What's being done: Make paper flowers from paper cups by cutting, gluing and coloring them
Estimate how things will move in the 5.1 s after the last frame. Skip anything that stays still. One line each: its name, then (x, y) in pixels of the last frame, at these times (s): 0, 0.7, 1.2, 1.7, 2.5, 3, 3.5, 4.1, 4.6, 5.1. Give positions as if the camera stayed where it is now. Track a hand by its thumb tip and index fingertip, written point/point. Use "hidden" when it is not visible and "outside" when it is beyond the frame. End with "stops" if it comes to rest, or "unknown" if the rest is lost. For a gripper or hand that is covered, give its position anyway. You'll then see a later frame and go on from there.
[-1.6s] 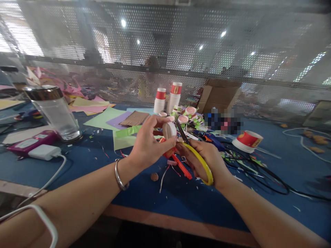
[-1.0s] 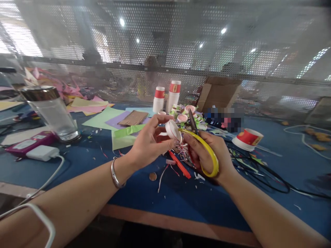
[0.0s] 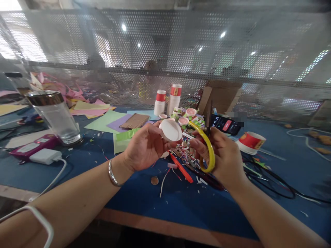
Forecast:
yellow and red handled scissors: (207, 136) (194, 147) (195, 145) (195, 148) (239, 128) (240, 127) (230, 129) (219, 130) (216, 132) (215, 133)
red and white paper cup: hidden hidden hidden (155, 134) (211, 136) (256, 138) stops
white paper cup base: (171, 130) (172, 130) (158, 166) (157, 172) stops
red and white paper cup: (161, 97) (161, 97) (161, 97) (161, 97) (161, 97) (161, 97) (161, 97) (163, 96) (163, 91) (169, 95)
left hand: (164, 131)/(173, 124) (168, 127)/(169, 124) (161, 152)/(168, 151) (151, 141)/(159, 133) unknown
right hand: (187, 142)/(193, 138) (179, 148)/(184, 143) (183, 144)/(191, 143) (181, 146)/(189, 144) (222, 124)/(227, 134) (224, 122)/(232, 132) (216, 123)/(218, 130) (205, 128)/(212, 135) (202, 129)/(209, 135) (200, 131)/(208, 137)

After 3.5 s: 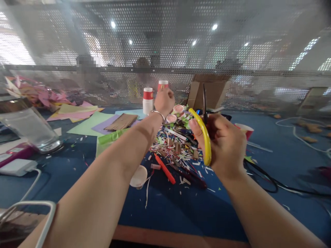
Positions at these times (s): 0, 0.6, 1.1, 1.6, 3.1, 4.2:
yellow and red handled scissors: (204, 127) (197, 128) (195, 130) (193, 131) (172, 148) (172, 157)
red and white paper cup: (148, 95) (150, 94) (148, 89) (152, 93) (147, 118) (153, 117)
left hand: (174, 94)/(173, 92) (149, 89)/(151, 89) (147, 83)/(148, 82) (144, 87)/(147, 86) (146, 128)/(137, 118) (150, 130)/(141, 118)
right hand: (190, 121)/(194, 128) (182, 127)/(191, 133) (180, 127)/(189, 133) (178, 130)/(188, 135) (154, 149)/(161, 150) (149, 151)/(163, 162)

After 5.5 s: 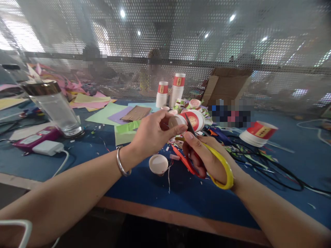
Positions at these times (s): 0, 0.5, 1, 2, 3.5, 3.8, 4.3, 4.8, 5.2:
red and white paper cup: (191, 121) (189, 117) (194, 114) (192, 122) (193, 115) (194, 114) (193, 115) (195, 116) (192, 115)
left hand: (190, 127)/(177, 126) (185, 128)/(180, 117) (184, 122)/(176, 107) (181, 122)/(174, 125) (182, 118)/(176, 113) (178, 114)/(174, 120) (182, 121)/(175, 120) (187, 124)/(177, 122) (185, 128)/(177, 119)
right hand: (183, 133)/(189, 159) (182, 133)/(188, 163) (180, 138)/(192, 161) (178, 136)/(181, 155) (176, 142)/(185, 157) (179, 140)/(185, 156) (179, 140)/(188, 158) (179, 140)/(182, 153) (177, 142)/(189, 158)

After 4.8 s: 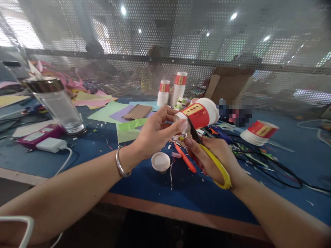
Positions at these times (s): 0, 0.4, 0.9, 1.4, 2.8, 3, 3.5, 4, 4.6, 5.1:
left hand: (191, 121)/(181, 120) (189, 126)/(181, 117) (187, 129)/(183, 114) (186, 114)/(177, 116) (188, 119)/(181, 109) (186, 114)/(181, 111) (195, 129)/(185, 116) (188, 127)/(186, 114) (186, 116)/(179, 109) (187, 124)/(180, 118)
right hand: (183, 138)/(184, 150) (180, 140)/(192, 156) (181, 140)/(191, 156) (180, 140)/(188, 154) (180, 139)/(192, 157) (181, 139)/(190, 155) (183, 138)/(188, 152) (182, 138)/(197, 161) (180, 139)/(193, 158) (182, 138)/(196, 160)

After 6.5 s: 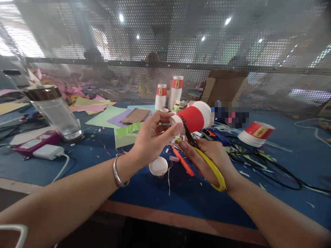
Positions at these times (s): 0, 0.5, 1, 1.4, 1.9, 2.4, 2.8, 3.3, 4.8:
yellow and red handled scissors: (198, 150) (197, 151) (197, 152) (199, 150) (198, 151) (198, 152) (197, 150) (196, 149) (200, 141)
red and white paper cup: (193, 118) (194, 116) (195, 116) (196, 115) (194, 116) (195, 117) (193, 116) (191, 115) (185, 149)
left hand: (183, 124)/(176, 119) (185, 128)/(179, 118) (182, 136)/(184, 118) (186, 128)/(174, 114) (184, 132)/(178, 120) (182, 136)/(182, 120) (181, 135)/(182, 119) (179, 133)/(179, 117) (173, 120)/(168, 109)

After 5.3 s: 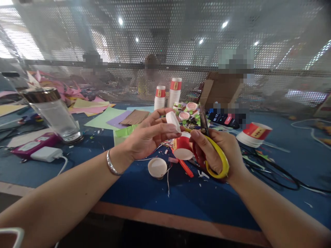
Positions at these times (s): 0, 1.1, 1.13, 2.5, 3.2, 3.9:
yellow and red handled scissors: (208, 140) (207, 140) (207, 140) (200, 142) (203, 141) (204, 139)
white paper cup base: (157, 168) (157, 168) (157, 168) (172, 139) (178, 146) (174, 142)
white paper cup base: (173, 123) (182, 136) (182, 136) (178, 141) (178, 137) (177, 134)
left hand: (172, 128)/(175, 113) (157, 161)/(160, 155) (156, 161)/(159, 157) (175, 144)/(179, 132) (177, 140)/(183, 132) (178, 134)/(178, 124)
right hand: (189, 132)/(196, 148) (190, 137)/(195, 145) (189, 137)/(195, 146) (181, 142)/(189, 147) (183, 135)/(196, 150) (185, 135)/(195, 148)

